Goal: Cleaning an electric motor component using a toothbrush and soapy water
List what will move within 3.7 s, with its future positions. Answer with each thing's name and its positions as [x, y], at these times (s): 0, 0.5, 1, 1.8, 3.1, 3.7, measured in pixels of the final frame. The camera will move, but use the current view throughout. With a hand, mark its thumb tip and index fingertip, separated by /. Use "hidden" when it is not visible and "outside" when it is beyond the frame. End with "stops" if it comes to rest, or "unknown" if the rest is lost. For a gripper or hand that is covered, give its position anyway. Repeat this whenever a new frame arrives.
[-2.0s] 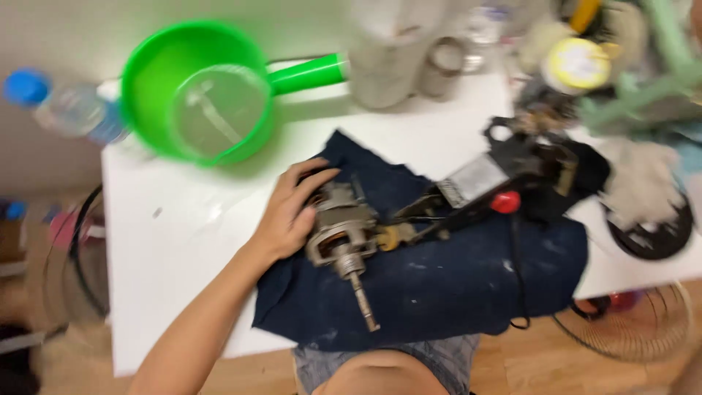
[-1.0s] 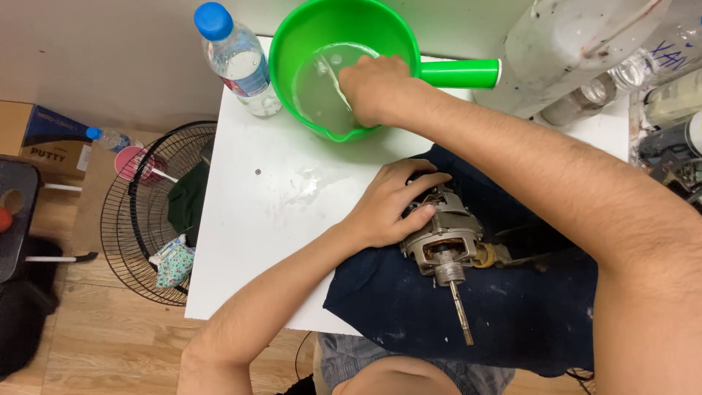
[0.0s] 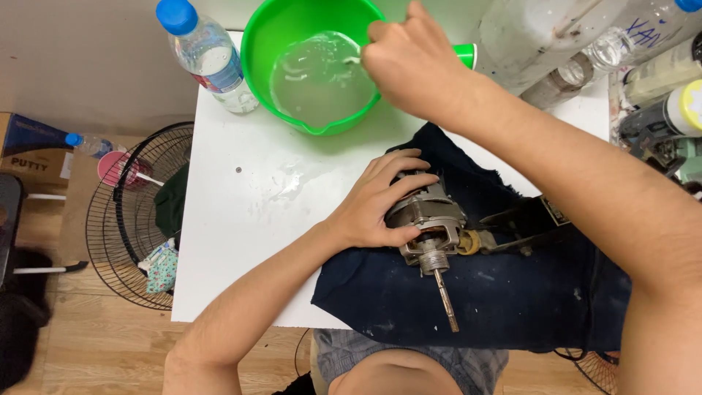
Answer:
white toothbrush: [371, 59] [419, 59] [404, 25] [550, 274] [493, 278] [484, 287]
metal fan motor with attached black switch housing: [426, 219] [434, 219] [439, 220] [444, 213] stops
left hand: [423, 228]/[435, 180] [424, 227]/[437, 181] [426, 225]/[440, 180] [424, 242]/[439, 178] [434, 248]/[443, 205] [432, 250]/[441, 205]
right hand: [400, 62]/[396, 70] [456, 75]/[436, 52] [436, 71]/[432, 51] [557, 308]/[550, 291] [498, 303]/[498, 306] [481, 319]/[481, 305]

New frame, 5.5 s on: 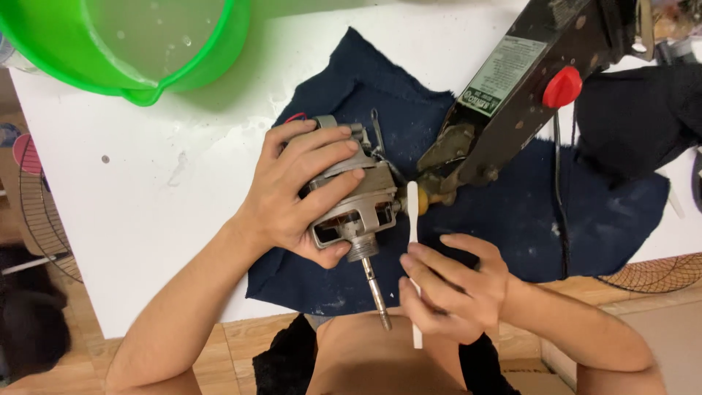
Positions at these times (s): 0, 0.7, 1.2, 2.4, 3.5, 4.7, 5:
white toothbrush: [415, 261] [421, 250] [408, 283] [432, 261] [460, 274] [448, 268] [466, 272]
metal fan motor with attached black switch housing: [347, 193] [347, 196] [349, 194] [366, 186] [357, 214] [357, 199] [357, 203]
left hand: [346, 247]/[360, 177] [344, 250]/[361, 180] [346, 249]/[363, 180] [373, 224]/[378, 137] [315, 277]/[372, 206] [353, 243]/[370, 208] [352, 240]/[368, 209]
right hand: [399, 288]/[399, 290] [414, 294]/[408, 283] [419, 324]/[406, 305] [437, 305]/[428, 284] [463, 308]/[458, 296] [447, 298]/[443, 297] [481, 306]/[472, 310]

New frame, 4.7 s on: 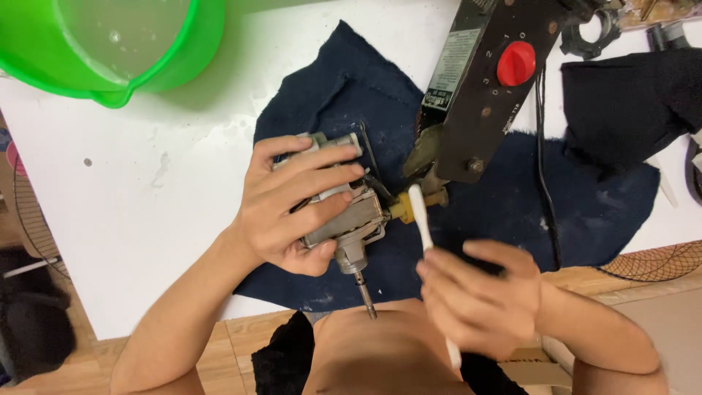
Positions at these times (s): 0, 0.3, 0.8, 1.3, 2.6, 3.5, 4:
white toothbrush: [432, 266] [452, 268] [454, 298] [467, 262] [461, 256] [504, 236] [530, 249]
metal fan motor with attached black switch housing: [335, 200] [335, 203] [344, 209] [347, 208] [340, 207] stops
left hand: [330, 244]/[349, 208] [329, 241]/[348, 209] [332, 242]/[350, 205] [332, 244]/[350, 206] [331, 218]/[344, 208] stops
right hand: [430, 296]/[427, 295] [467, 302]/[459, 307] [457, 321]/[452, 313] [459, 292]/[454, 268] [452, 251]/[447, 251] [517, 246]/[505, 247] [571, 267]/[535, 256]

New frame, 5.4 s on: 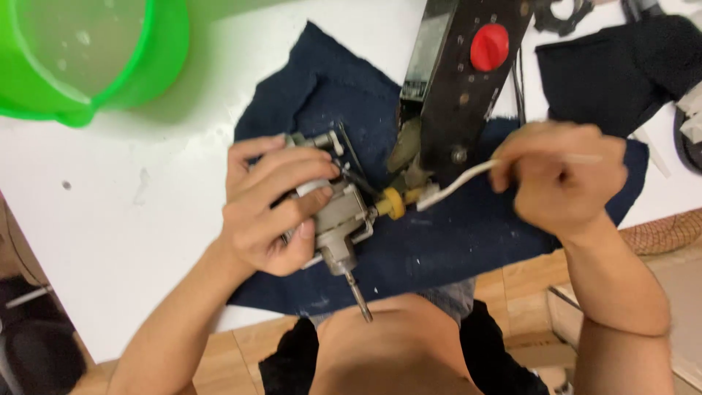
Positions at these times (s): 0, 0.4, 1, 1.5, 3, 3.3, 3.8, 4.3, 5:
white toothbrush: [502, 163] [503, 164] [472, 166] [493, 138] [462, 201] [480, 189] [380, 209] [404, 156] [551, 158]
left hand: [310, 220]/[327, 204] [308, 218]/[327, 201] [310, 226]/[327, 207] [311, 229]/[328, 207] [306, 224]/[327, 206] [306, 225]/[328, 207] [305, 233]/[329, 206] [301, 235]/[330, 209] [300, 226]/[329, 212]
right hand: [501, 152]/[473, 173] [519, 151]/[480, 171] [468, 149]/[452, 177] [510, 117]/[491, 163] [505, 179]/[482, 194] [501, 183]/[471, 196] [389, 183]/[380, 202] [420, 167]/[397, 185] [602, 154]/[535, 159]

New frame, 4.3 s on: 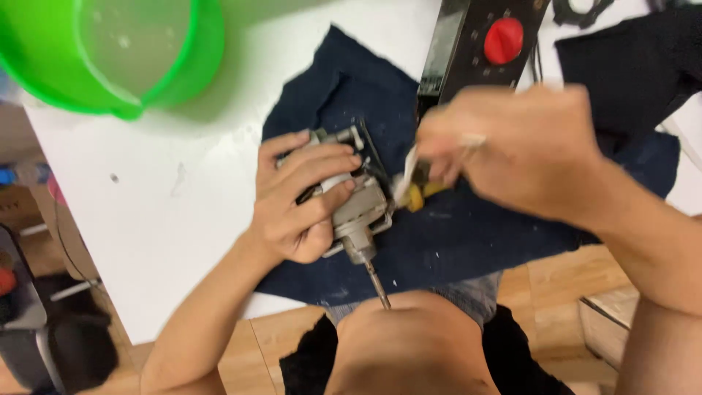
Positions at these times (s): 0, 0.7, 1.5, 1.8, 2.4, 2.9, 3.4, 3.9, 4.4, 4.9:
white toothbrush: [422, 149] [567, 144] [287, 35] [223, 5] outside outside outside [423, 188] [423, 176] [404, 186]
metal fan motor with attached black switch housing: [346, 197] [343, 198] [328, 208] [325, 211] [326, 207] [326, 207] [329, 205] [327, 203] [324, 207] [327, 200]
right hand: [438, 159]/[416, 177] [617, 137]/[551, 147] [266, 52]/[283, 59] unknown

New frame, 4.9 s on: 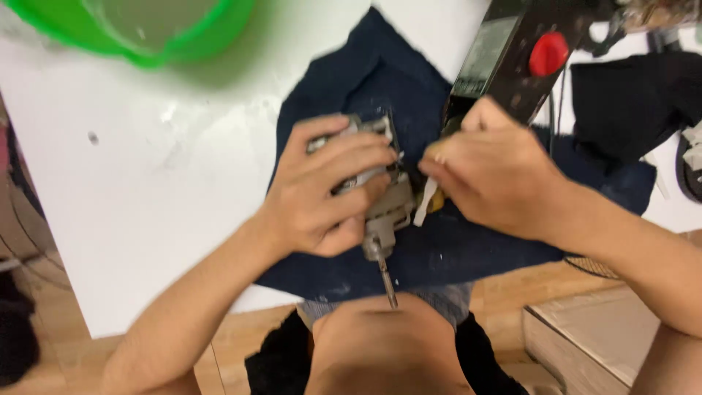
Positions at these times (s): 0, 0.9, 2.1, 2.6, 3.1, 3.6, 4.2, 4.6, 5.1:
white toothbrush: [432, 184] [437, 177] [433, 186] [465, 171] [534, 183] [554, 189] [525, 238] [519, 224] [516, 240]
metal fan motor with attached black switch housing: [366, 191] [373, 190] [374, 191] [374, 195] [377, 186] [385, 188] [389, 192] stops
left hand: [360, 204]/[384, 190] [365, 207]/[387, 193] [365, 202]/[386, 193] [367, 209]/[387, 193] [370, 204]/[388, 193] [372, 199]/[390, 191] [373, 196]/[392, 190] [375, 199]/[393, 187] [381, 190]/[390, 193]
right hand: [443, 156]/[454, 169] [429, 148]/[451, 162] [441, 135]/[461, 167] [454, 137]/[454, 149] [538, 174]/[515, 195] [581, 185]/[556, 202] [500, 240]/[504, 229] [501, 213]/[501, 214] [511, 241]/[505, 227]

